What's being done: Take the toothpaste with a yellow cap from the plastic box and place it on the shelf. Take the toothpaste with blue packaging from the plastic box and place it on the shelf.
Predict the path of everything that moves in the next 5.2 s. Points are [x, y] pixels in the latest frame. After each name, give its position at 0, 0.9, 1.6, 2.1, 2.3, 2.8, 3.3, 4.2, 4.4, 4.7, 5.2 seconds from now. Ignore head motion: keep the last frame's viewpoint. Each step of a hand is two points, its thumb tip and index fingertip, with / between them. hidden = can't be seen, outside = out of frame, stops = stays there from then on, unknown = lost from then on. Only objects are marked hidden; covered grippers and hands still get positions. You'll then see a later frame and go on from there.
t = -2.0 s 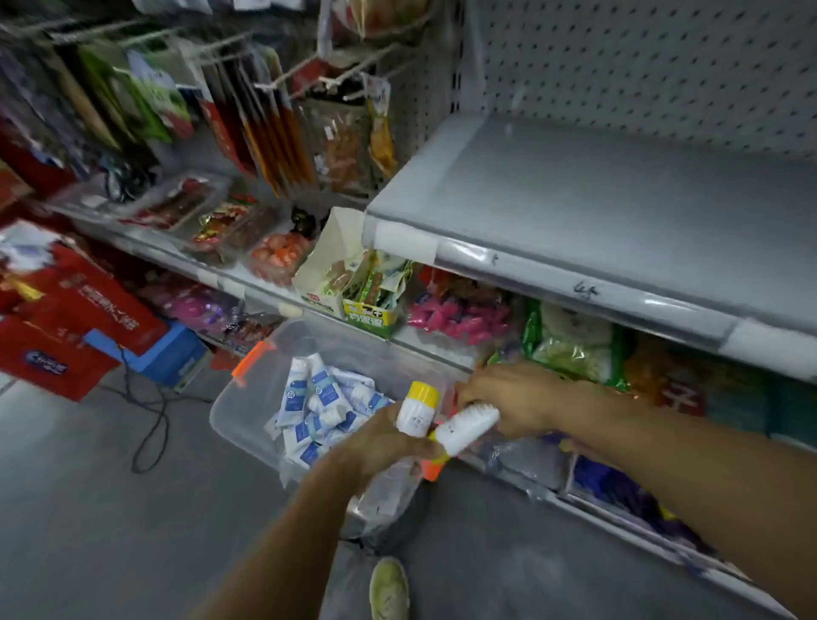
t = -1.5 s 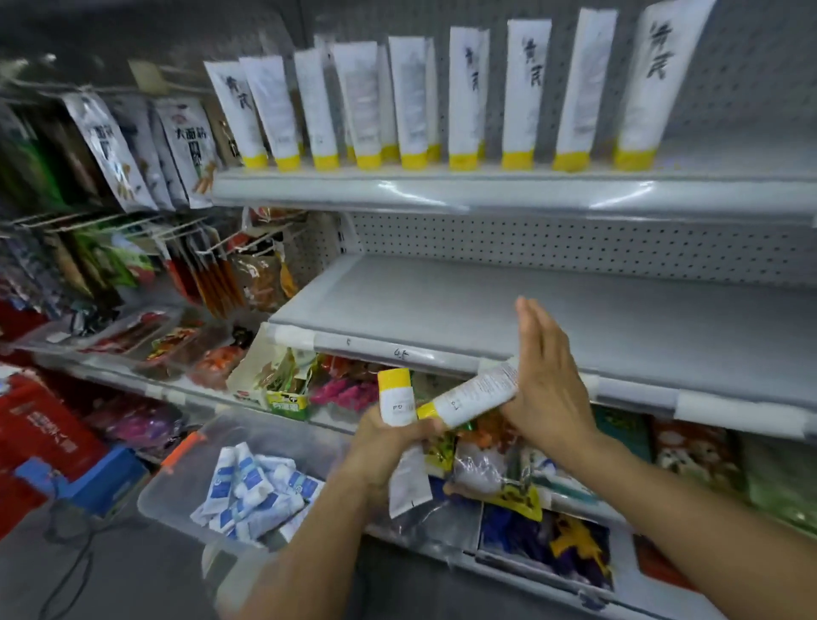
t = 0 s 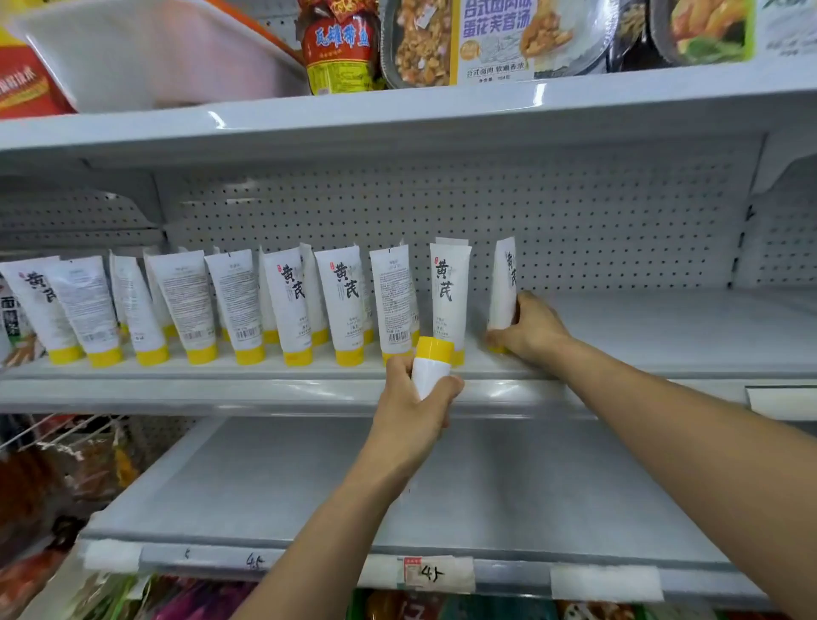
white tube with yellow cap: [430, 371] [474, 417] [533, 282] [511, 302] stops
left hand: [458, 375]/[435, 365] [488, 438]/[472, 389] [468, 400]/[469, 387] [483, 405]/[478, 396] [485, 408]/[480, 401] [464, 404]/[458, 394] [282, 588]/[274, 580] outside outside outside outside
right hand: [483, 340]/[505, 314] [469, 379]/[481, 427] [503, 330]/[501, 315] [495, 346]/[498, 327] [495, 346]/[498, 328] [541, 363]/[535, 345] [345, 532]/[336, 513] outside outside outside outside

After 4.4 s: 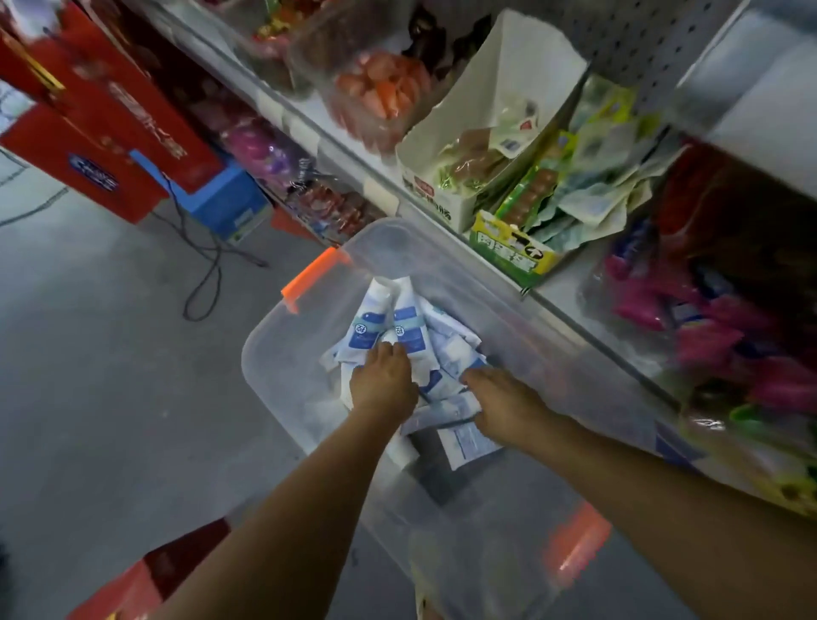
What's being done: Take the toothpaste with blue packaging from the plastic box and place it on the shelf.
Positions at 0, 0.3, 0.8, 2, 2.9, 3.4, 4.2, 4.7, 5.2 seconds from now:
blue and white toothpaste tube: hidden [484, 377] [522, 409] hidden hidden hidden hidden hidden hidden
left hand: [413, 380]/[401, 344] [412, 385]/[413, 356] [404, 359]/[385, 367] unknown
right hand: [478, 410]/[465, 382] [484, 465]/[472, 435] [513, 432]/[545, 451] unknown

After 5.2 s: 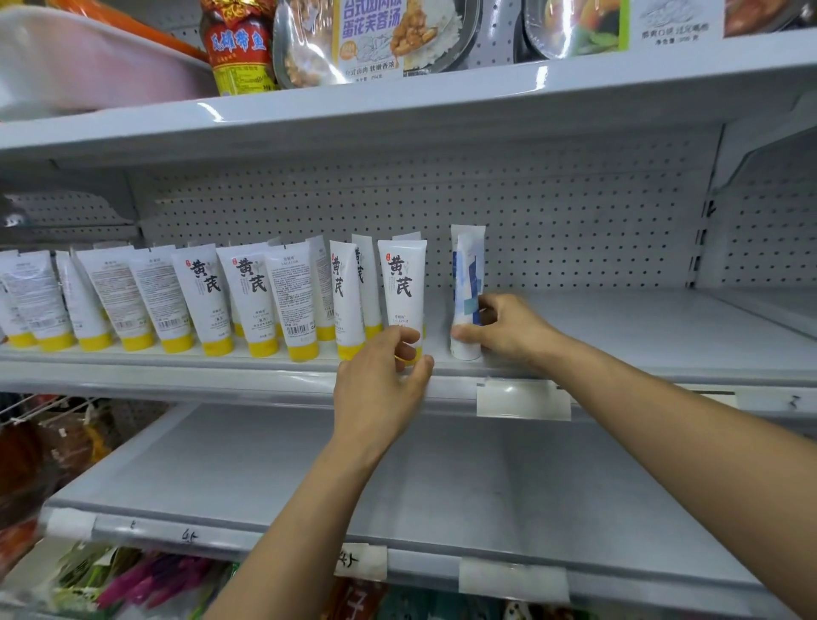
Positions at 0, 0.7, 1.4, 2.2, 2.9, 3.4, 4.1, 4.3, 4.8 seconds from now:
blue and white toothpaste tube: hidden hidden hidden outside outside outside outside [233, 564] [547, 355]
blue and white toothpaste tube: hidden hidden hidden outside outside outside [2, 584] [165, 534] [436, 377]
left hand: [429, 354]/[418, 336] [305, 498]/[295, 472] outside outside outside outside outside/[23, 603] [207, 567]/[175, 545] [470, 425]/[440, 368]
right hand: [450, 331]/[456, 313] [349, 487]/[337, 449] outside outside outside outside outside [235, 619]/[247, 558] [527, 410]/[522, 370]

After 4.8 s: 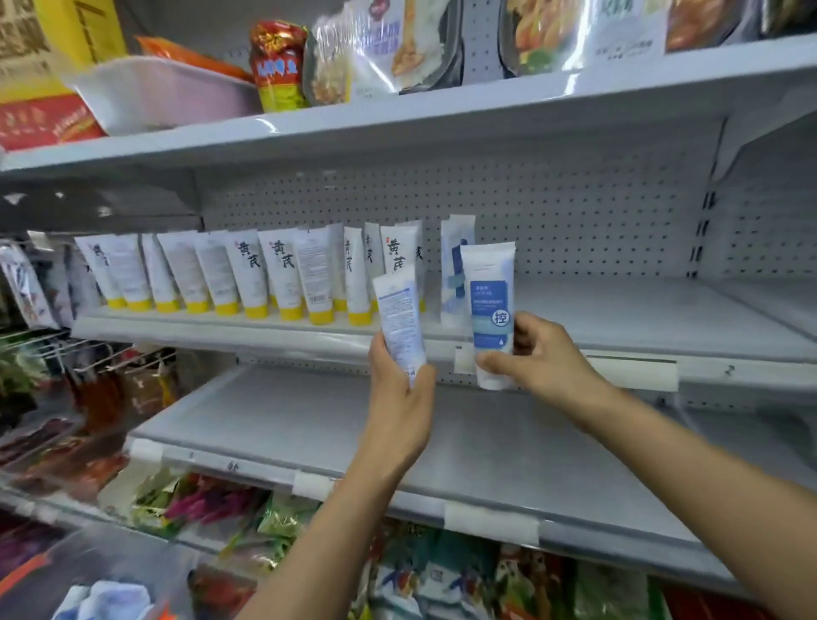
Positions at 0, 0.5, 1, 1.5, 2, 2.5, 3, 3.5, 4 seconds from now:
blue and white toothpaste tube: [490, 314] [516, 264] [511, 262] [506, 231] stops
blue and white toothpaste tube: [402, 326] [429, 283] [430, 283] [461, 275] [517, 260] [512, 273] [511, 266] stops
left hand: [428, 364]/[408, 321] [456, 319]/[419, 272] [451, 319]/[413, 276] [484, 308]/[446, 276] [475, 325]/[462, 297] [466, 326]/[459, 307] [453, 336]/[447, 317] [327, 435]/[317, 402] outside
right hand: [477, 358]/[480, 329] [498, 296]/[513, 276] [492, 294]/[508, 273] [458, 301]/[457, 296] [503, 287]/[503, 263] [503, 299]/[501, 274] [529, 300]/[539, 278] [391, 415]/[382, 377] [100, 496]/[106, 477]

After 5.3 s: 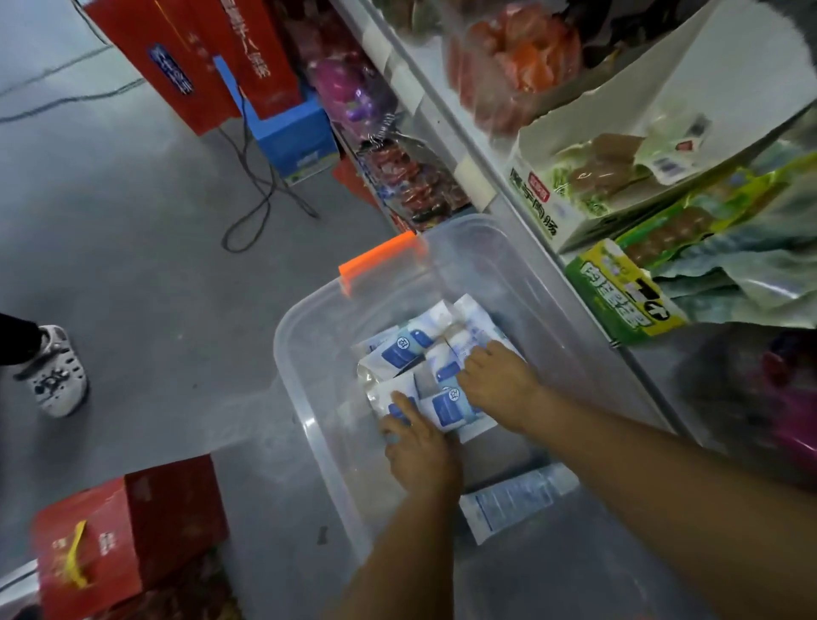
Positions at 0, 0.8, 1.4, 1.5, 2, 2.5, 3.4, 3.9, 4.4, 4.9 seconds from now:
blue and white toothpaste tube: [449, 408] outside hidden hidden hidden hidden hidden hidden hidden hidden
blue and white toothpaste tube: [398, 403] outside hidden hidden hidden hidden hidden hidden hidden hidden
left hand: [453, 429]/[389, 397] outside unknown
right hand: [505, 411]/[492, 392] outside unknown

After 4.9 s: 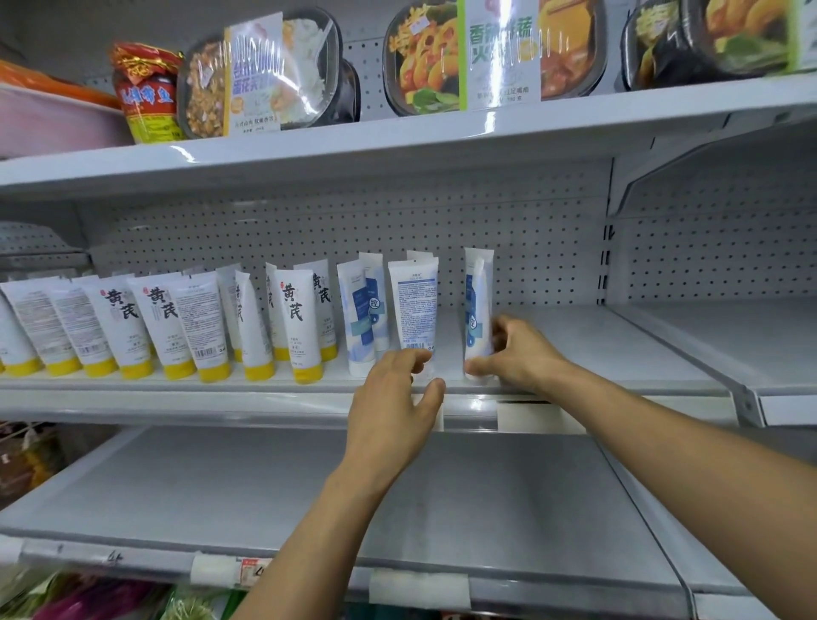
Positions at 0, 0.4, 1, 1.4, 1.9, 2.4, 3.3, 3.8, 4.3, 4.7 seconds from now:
left hand: [439, 375]/[429, 346] [432, 401]/[416, 360] [183, 567]/[179, 527] outside outside outside outside outside outside outside
right hand: [464, 369]/[476, 335] [495, 368]/[507, 331] [252, 528]/[230, 477] outside outside outside outside outside outside outside

